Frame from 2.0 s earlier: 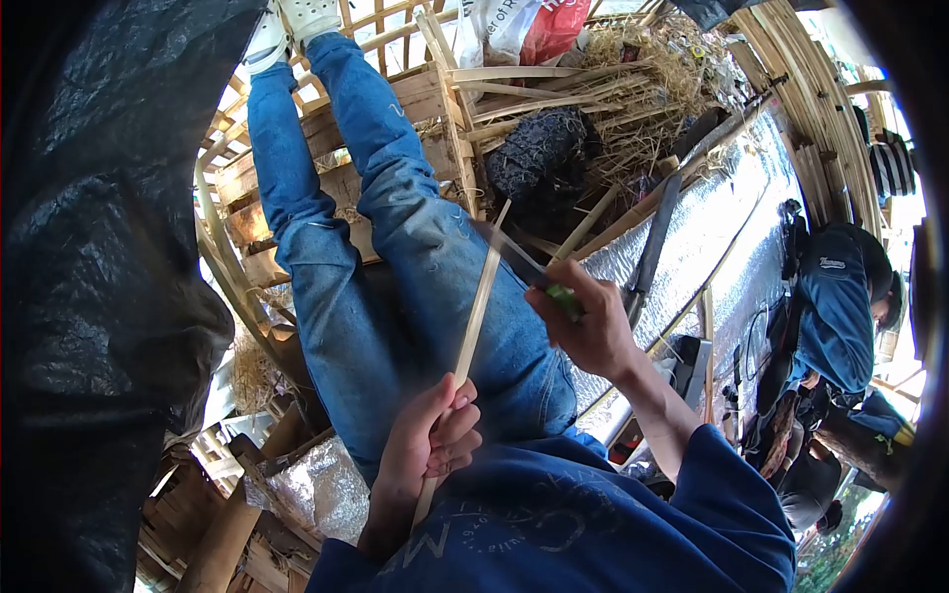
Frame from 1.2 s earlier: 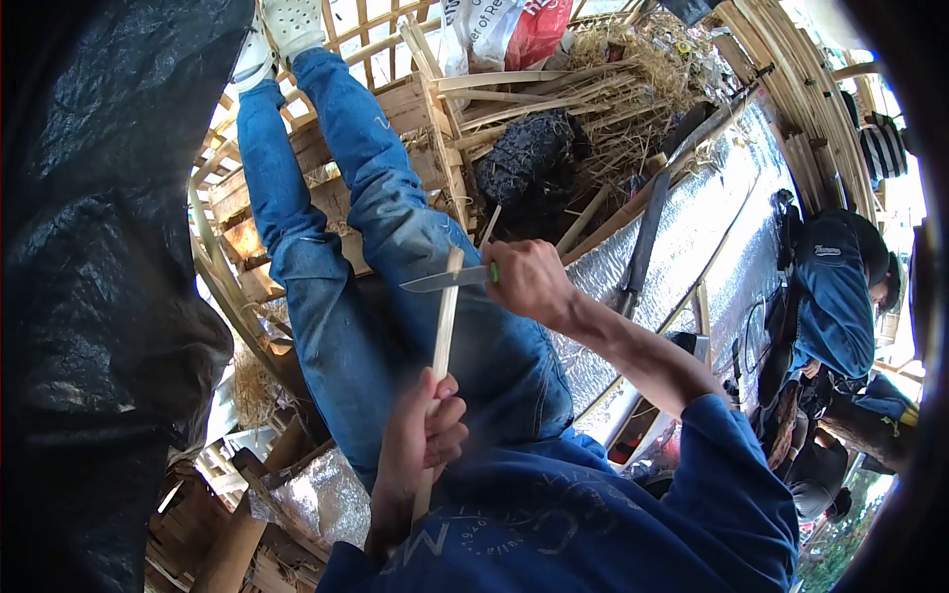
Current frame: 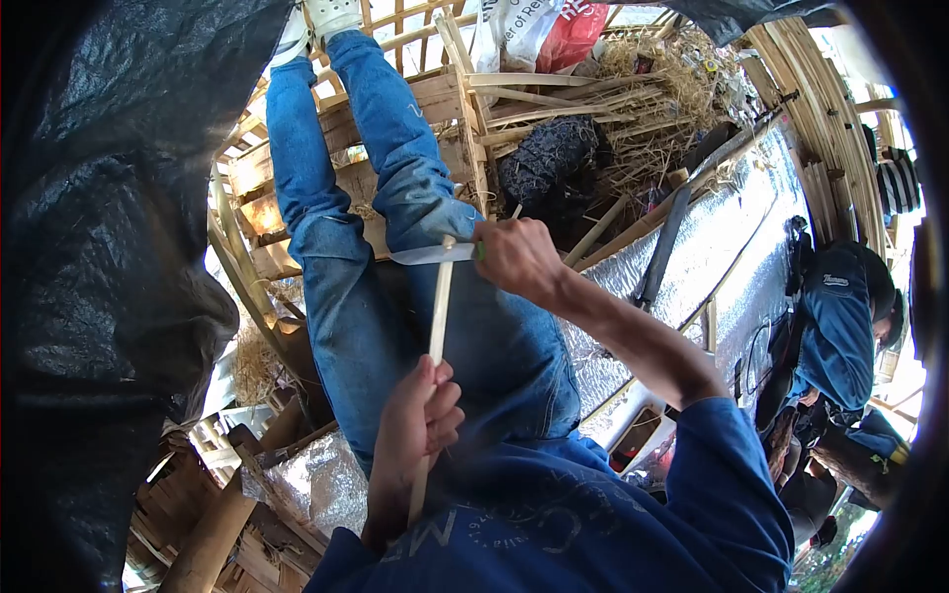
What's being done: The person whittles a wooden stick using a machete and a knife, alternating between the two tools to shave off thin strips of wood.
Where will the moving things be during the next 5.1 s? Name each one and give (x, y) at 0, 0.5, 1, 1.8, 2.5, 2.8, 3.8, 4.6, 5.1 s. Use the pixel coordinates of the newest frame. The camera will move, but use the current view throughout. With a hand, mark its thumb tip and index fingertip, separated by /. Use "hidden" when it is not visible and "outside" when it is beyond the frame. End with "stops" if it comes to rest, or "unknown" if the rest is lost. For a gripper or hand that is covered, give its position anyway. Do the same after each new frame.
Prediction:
flat wooden stick: (436, 356) (408, 355) (442, 358) (451, 362) (458, 365) (463, 376) (472, 356) (478, 360) (467, 354)
green-handled knife: (460, 252) (431, 245) (604, 327) (590, 396) (590, 396) (590, 396) (590, 396) (614, 325) (488, 274)
long dark machete: (660, 261) (660, 261) (660, 261) (668, 245) (443, 304) (447, 310) (676, 279) (649, 261) (649, 261)
left hand: (429, 354)/(445, 382) (395, 347)/(415, 374) (424, 353)/(440, 390) unknown
right hand: (483, 246)/(483, 249) (460, 234)/(459, 230) (600, 343)/(610, 340) (665, 276)/(653, 294) (566, 334)/(583, 325) (564, 341)/(569, 333) (650, 337)/(658, 343) (606, 338)/(608, 335) (521, 293)/(522, 284)

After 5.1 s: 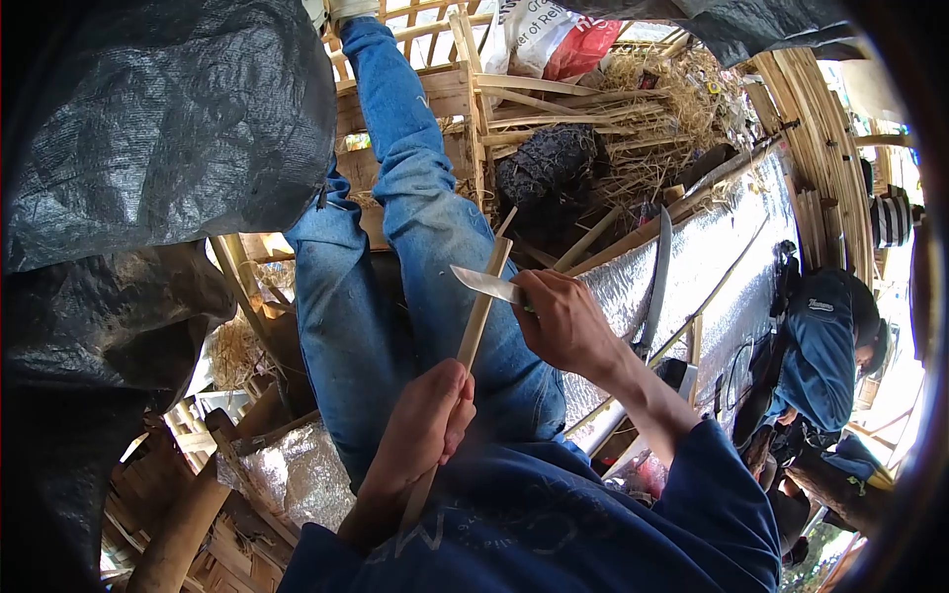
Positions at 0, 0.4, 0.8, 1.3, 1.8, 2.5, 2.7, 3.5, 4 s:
flat wooden stick: (464, 362) (467, 375) (453, 359) (479, 389) (451, 367) (443, 363) (460, 366) (455, 368) (452, 376)
green-handled knife: (506, 292) (525, 212) (528, 267) (560, 169) (481, 278) (498, 265) (490, 282) (521, 212) (480, 283)
left hand: (452, 365)/(468, 402) (454, 379)/(468, 419) (450, 362)/(464, 391) (439, 373)/(453, 394) (455, 382)/(461, 397) (430, 356)/(457, 383) (444, 358)/(458, 386) (446, 366)/(456, 396) (443, 376)/(453, 406)
right hand: (519, 302)/(520, 294) (543, 219)/(552, 229) (537, 271)/(536, 274) (550, 197)/(560, 209) (504, 284)/(503, 283) (513, 277)/(513, 279) (509, 287)/(504, 279) (536, 226)/(541, 235) (499, 276)/(502, 276)

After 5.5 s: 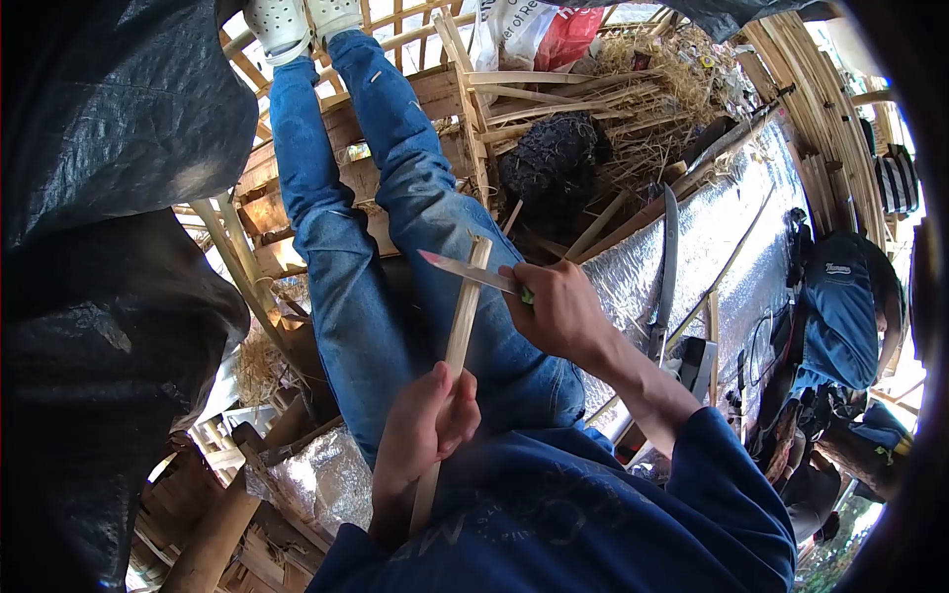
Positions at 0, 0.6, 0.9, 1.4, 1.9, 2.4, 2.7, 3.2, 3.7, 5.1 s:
flat wooden stick: (454, 363) (480, 380) (454, 350) (461, 363) (450, 355) (456, 358) (455, 354) (456, 363) (444, 357) (442, 355)
green-handled knife: (498, 282) (552, 161) (556, 219) (487, 278) (474, 253) (535, 212) (488, 253) (474, 261) (533, 183) (477, 281)
left hand: (435, 357)/(470, 395) (450, 373)/(476, 407) (440, 345)/(468, 387) (450, 359)/(477, 392) (444, 357)/(466, 388) (445, 361)/(469, 397) (449, 364)/(465, 394) (447, 365)/(462, 391) (437, 360)/(460, 388) (420, 356)/(442, 401)
right hand: (511, 285)/(518, 290) (541, 184)/(548, 194) (549, 216)/(558, 240) (509, 282)/(508, 278) (497, 254)/(493, 251) (539, 223)/(545, 235) (515, 249)/(518, 252) (503, 247)/(506, 249) (547, 194)/(552, 207) (495, 277)/(495, 271)

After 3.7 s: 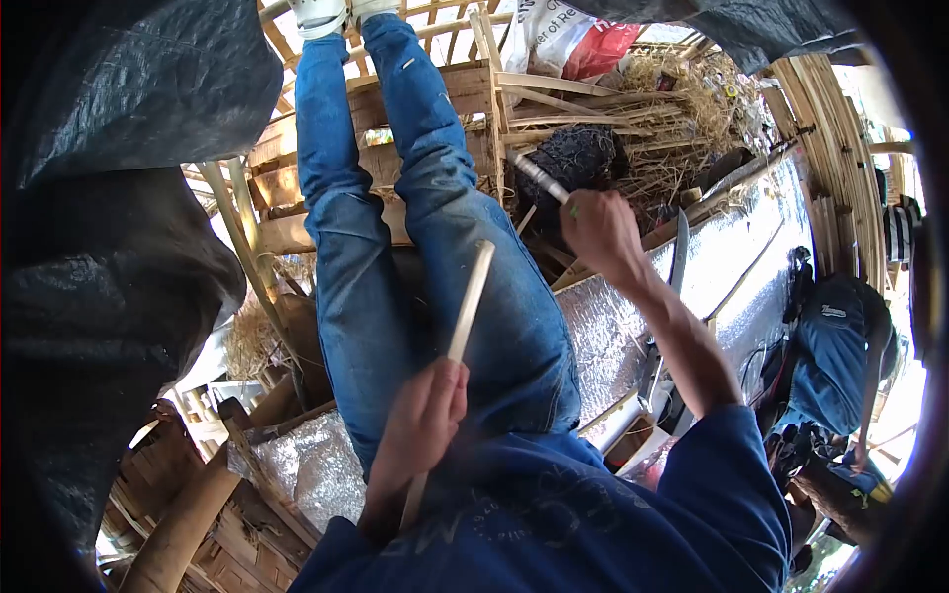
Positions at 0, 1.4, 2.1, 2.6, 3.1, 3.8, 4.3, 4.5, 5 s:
flat wooden stick: (455, 356) (456, 355) (448, 357) (447, 358) (372, 355) (368, 362) (378, 360) (388, 358) (384, 335)
green-handled knife: (558, 191) (495, 283) (496, 288) (480, 291) (455, 342) (450, 356) (455, 362) (467, 339) (528, 209)
left hand: (449, 359)/(467, 388) (434, 353)/(452, 401) (431, 350)/(455, 388) (428, 349)/(450, 383) (397, 345)/(397, 339) (397, 349)/(396, 353) (407, 351)/(404, 353) (412, 350)/(410, 348) (379, 334)/(402, 340)
right hand: (570, 204)/(572, 218) (513, 281)/(514, 274) (502, 302)/(510, 302) (480, 303)/(493, 300) (466, 348)/(465, 395) (481, 369)/(462, 352) (479, 371)/(474, 359) (505, 337)/(494, 329) (532, 212)/(521, 229)

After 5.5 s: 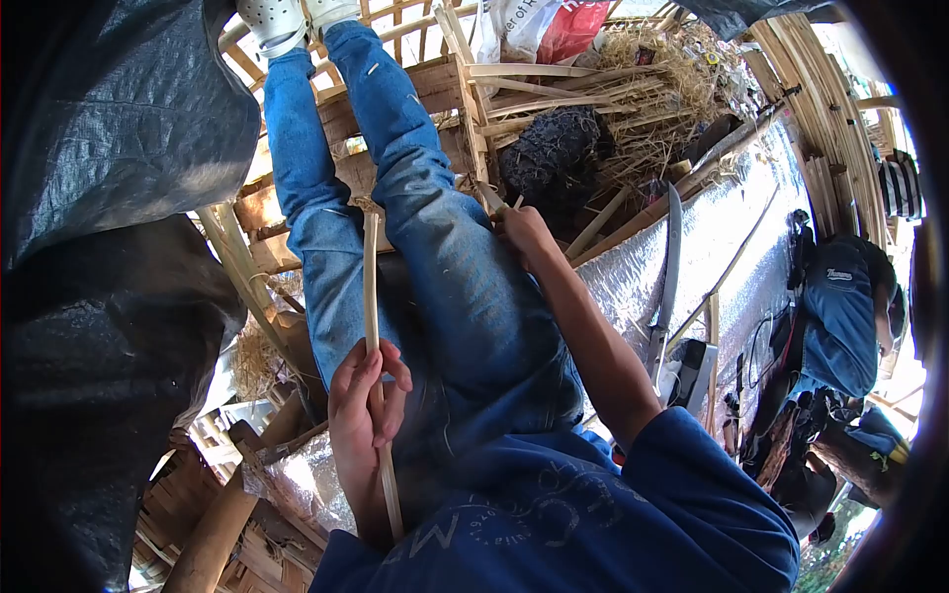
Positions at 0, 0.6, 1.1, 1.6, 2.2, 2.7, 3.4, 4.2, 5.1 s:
flat wooden stick: (372, 348) (378, 353) (384, 351) (384, 351) (385, 367) (407, 358) (419, 364) (433, 377) (426, 374)
green-handled knife: (495, 205) (487, 204) (486, 202) (486, 198) (499, 191) (427, 307) (471, 223) (458, 326) (470, 332)
left hand: (363, 348)/(391, 352) (370, 350)/(396, 352) (378, 348)/(402, 352) (378, 349)/(403, 352) (363, 348)/(406, 363) (395, 359)/(428, 382) (411, 370)/(438, 391) (421, 386)/(446, 391) (409, 367)/(430, 400)
right hand: (501, 208)/(493, 224) (489, 211)/(489, 226) (488, 210)/(477, 217) (488, 205)/(479, 213) (502, 210)/(498, 228) (451, 308)/(458, 300) (496, 236)/(511, 247) (493, 313)/(486, 297) (501, 326)/(483, 306)

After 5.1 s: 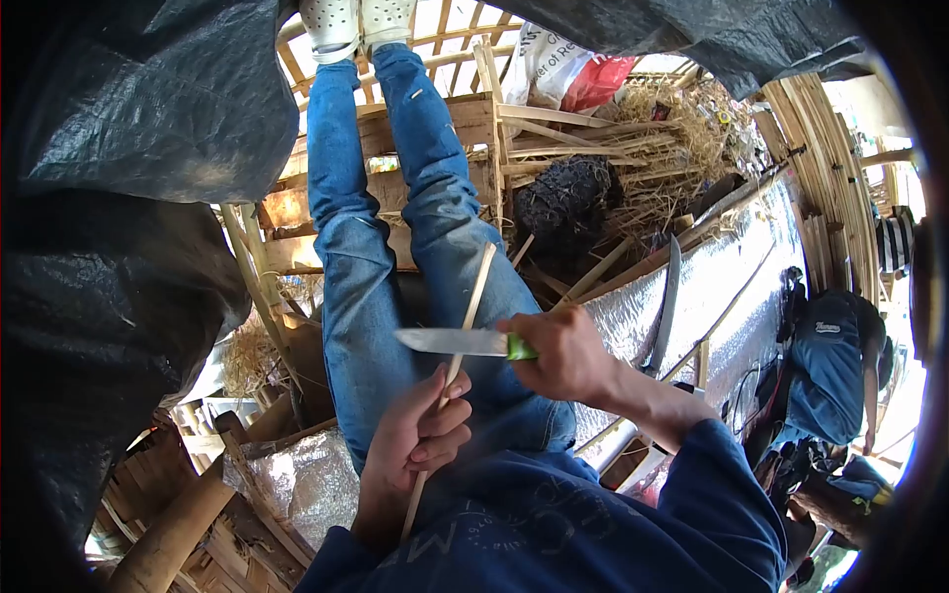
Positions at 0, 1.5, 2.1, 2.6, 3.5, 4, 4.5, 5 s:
flat wooden stick: (451, 374) (459, 378) (457, 375) (468, 396) (440, 384) (445, 385) (456, 396) (451, 386)
green-handled knife: (489, 344) (531, 231) (463, 393) (542, 248) (490, 342) (490, 272) (532, 214) (611, 340)
left hand: (436, 365)/(451, 398) (445, 367)/(454, 401) (440, 398)/(469, 421) (471, 409)/(486, 413) (435, 386)/(472, 407) (444, 388)/(471, 409) (444, 400)/(473, 426) (431, 379)/(480, 412)
right hand: (518, 341)/(504, 321) (529, 256)/(533, 260) (489, 397)/(477, 369) (550, 268)/(553, 276) (513, 346)/(517, 346) (513, 287)/(509, 279) (544, 236)/(550, 253) (603, 361)/(611, 355)

